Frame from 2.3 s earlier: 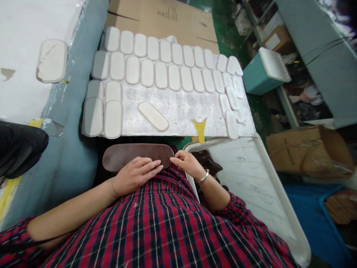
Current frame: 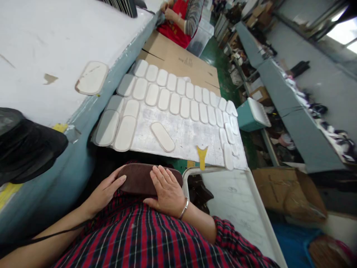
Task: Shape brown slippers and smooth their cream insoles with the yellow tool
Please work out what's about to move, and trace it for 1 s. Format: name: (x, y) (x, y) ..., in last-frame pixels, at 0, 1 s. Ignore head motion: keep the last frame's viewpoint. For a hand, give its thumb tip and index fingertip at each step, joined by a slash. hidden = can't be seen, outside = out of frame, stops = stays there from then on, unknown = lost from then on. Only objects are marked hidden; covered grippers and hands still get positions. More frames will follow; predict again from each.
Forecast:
brown leather shell with oval base: (148, 179) (139, 184)
left hand: (126, 175)/(129, 165) (114, 173)/(128, 169)
right hand: (143, 202)/(150, 173) (148, 204)/(166, 168)

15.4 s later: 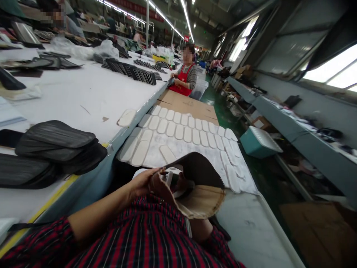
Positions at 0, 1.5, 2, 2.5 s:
brown leather shell with oval base: (187, 186) (142, 178) (150, 177) (153, 180)
left hand: (160, 168)/(163, 173) (126, 161)/(135, 163) (129, 171)/(132, 167) (135, 172)/(138, 173)

